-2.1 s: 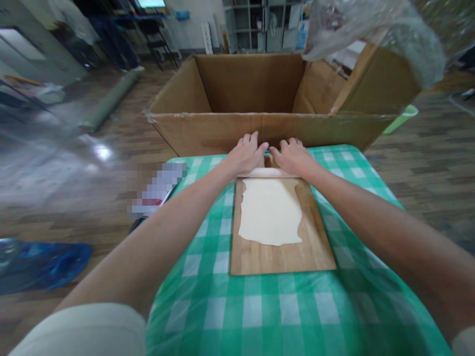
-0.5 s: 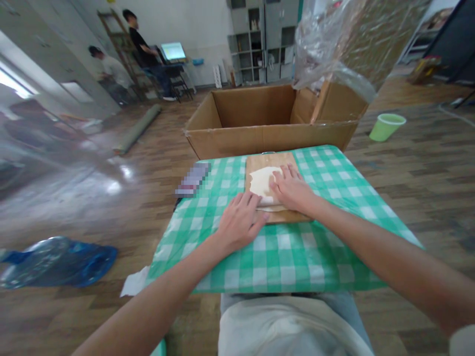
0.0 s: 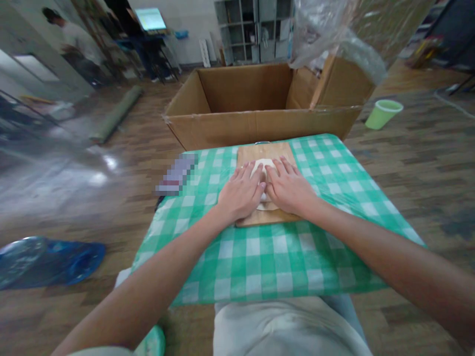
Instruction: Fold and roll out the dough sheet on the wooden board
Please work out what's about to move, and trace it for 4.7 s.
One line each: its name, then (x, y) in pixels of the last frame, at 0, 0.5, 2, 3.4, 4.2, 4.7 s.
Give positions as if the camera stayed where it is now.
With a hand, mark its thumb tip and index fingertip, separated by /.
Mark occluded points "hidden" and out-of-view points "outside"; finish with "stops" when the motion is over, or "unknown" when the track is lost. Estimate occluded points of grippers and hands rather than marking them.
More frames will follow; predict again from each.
wooden rolling pin: (265, 199) (264, 183) (261, 176) (261, 161) (260, 157) (259, 154)
left hand: (263, 185)/(262, 167) (261, 164)/(255, 150) (258, 158)/(257, 159) (259, 143)/(257, 138) (256, 147)/(253, 145) (254, 144)/(255, 140)
right hand: (268, 184)/(268, 168) (270, 161)/(273, 156) (261, 161)/(268, 156) (261, 139)/(265, 141) (263, 151)/(266, 145) (261, 144)/(264, 142)

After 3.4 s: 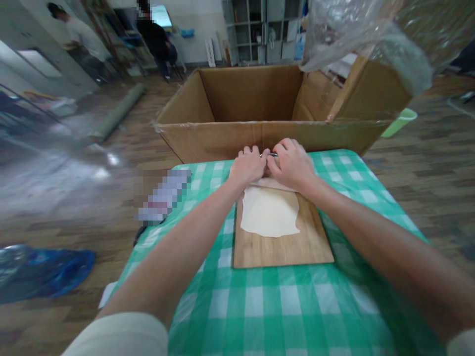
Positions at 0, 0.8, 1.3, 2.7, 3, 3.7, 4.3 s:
pale dough sheet: (269, 210) (269, 207) (268, 203) (269, 200) (268, 200) (272, 211) (273, 211)
wooden rolling pin: (269, 184) (268, 179) (267, 173) (349, 208) (339, 219) (337, 227) (337, 227)
left hand: (266, 159)/(264, 152) (263, 165)/(260, 161) (260, 159)/(261, 153) (265, 185)/(254, 178) (265, 184)/(260, 178) (259, 175)/(260, 182) (261, 175)/(261, 188)
right hand: (269, 157)/(274, 158) (272, 170)/(274, 161) (269, 162)/(272, 156) (346, 211)/(351, 219) (332, 204)/(342, 214) (275, 184)/(274, 188) (272, 175)/(272, 185)

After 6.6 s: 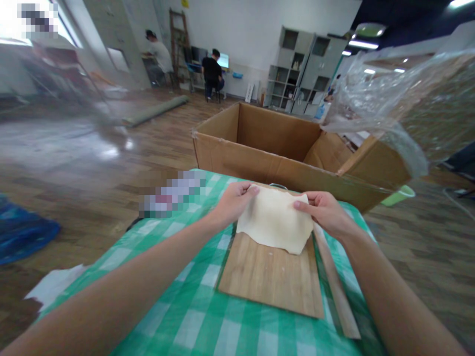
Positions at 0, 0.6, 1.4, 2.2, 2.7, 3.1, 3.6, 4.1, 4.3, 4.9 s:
pale dough sheet: (275, 219) (279, 233) (280, 230) (278, 223) (275, 218) (275, 215) (301, 240) (272, 238) (272, 236) (271, 232)
left hand: (261, 188)/(263, 195) (288, 209)/(288, 212) (283, 206)/(279, 210) (266, 214)/(260, 195) (287, 246)/(287, 218) (300, 276)/(297, 254) (301, 229)/(294, 220) (280, 208)/(279, 207) (275, 203)/(273, 204) (271, 196)/(268, 198)
right hand: (292, 204)/(289, 207) (277, 214)/(279, 224) (281, 205)/(283, 206) (288, 220)/(291, 207) (290, 216)/(292, 197) (293, 212)/(290, 189) (304, 216)/(294, 191) (284, 219)/(284, 220) (286, 205)/(284, 208) (281, 208)/(278, 210)

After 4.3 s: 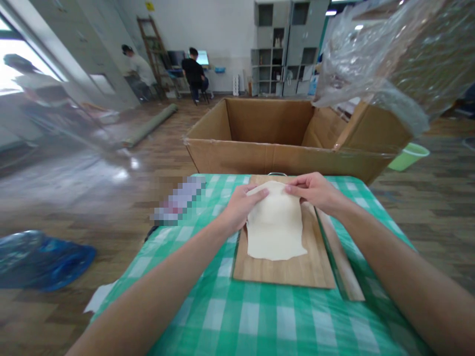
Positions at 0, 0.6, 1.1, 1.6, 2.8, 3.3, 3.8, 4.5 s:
left hand: (272, 191)/(272, 192) (267, 185)/(266, 187) (268, 185)/(267, 189) (264, 185)/(264, 198) (269, 186)/(271, 188) (273, 187)/(274, 191) (274, 189)/(276, 192) (269, 191)/(270, 195)
right hand: (282, 191)/(282, 194) (279, 194)/(277, 196) (279, 186)/(275, 193) (287, 178)/(285, 194) (279, 189)/(276, 188) (278, 188)/(271, 184) (276, 195)/(272, 191) (282, 186)/(281, 191)

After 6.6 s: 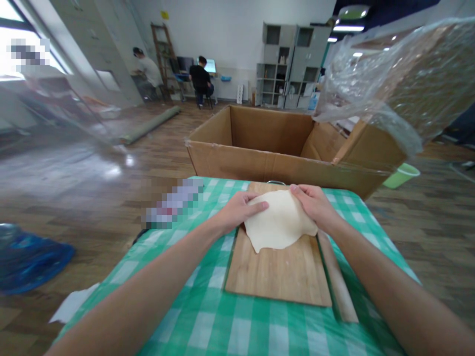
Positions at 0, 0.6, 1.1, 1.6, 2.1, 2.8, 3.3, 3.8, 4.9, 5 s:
pale dough sheet: (279, 220) (276, 222) (276, 223) (276, 224) (272, 211) (272, 228) (269, 225) (269, 225) (278, 249) (277, 249)
left hand: (272, 205)/(271, 208) (269, 198)/(264, 209) (273, 206)/(269, 205) (279, 208)/(277, 205) (277, 230)/(278, 234) (267, 227)/(266, 206) (258, 214)/(253, 213) (260, 198)/(256, 203) (269, 212)/(267, 217) (266, 214)/(267, 213)
right hand: (289, 185)/(291, 200) (289, 186)/(290, 203) (285, 194)/(285, 186) (284, 196)/(278, 188) (299, 229)/(298, 231) (308, 256)/(302, 238) (295, 215)/(296, 206) (293, 223)/(303, 221) (278, 212)/(274, 209) (277, 214)/(274, 209)

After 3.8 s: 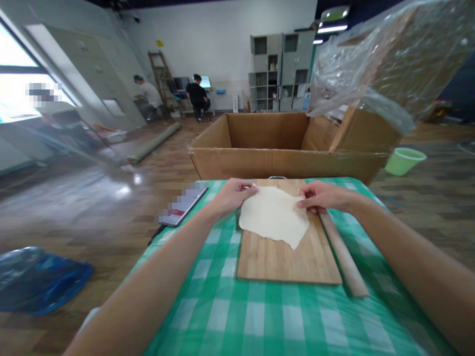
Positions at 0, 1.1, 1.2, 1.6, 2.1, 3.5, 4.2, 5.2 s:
pale dough sheet: (273, 216) (284, 237) (284, 238) (284, 242) (285, 243) (282, 244) (289, 249) (278, 243)
left hand: (261, 190)/(259, 197) (272, 202)/(270, 209) (269, 205)/(271, 205) (264, 210)/(267, 212) (268, 215)/(274, 206) (267, 230)/(267, 216) (264, 214)/(263, 214) (273, 206)/(264, 218)
right hand: (296, 210)/(307, 208) (280, 202)/(277, 201) (280, 204)/(277, 201) (285, 208)/(276, 210) (288, 209)/(275, 210) (279, 232)/(287, 214) (287, 211)/(284, 207) (277, 205)/(279, 209)

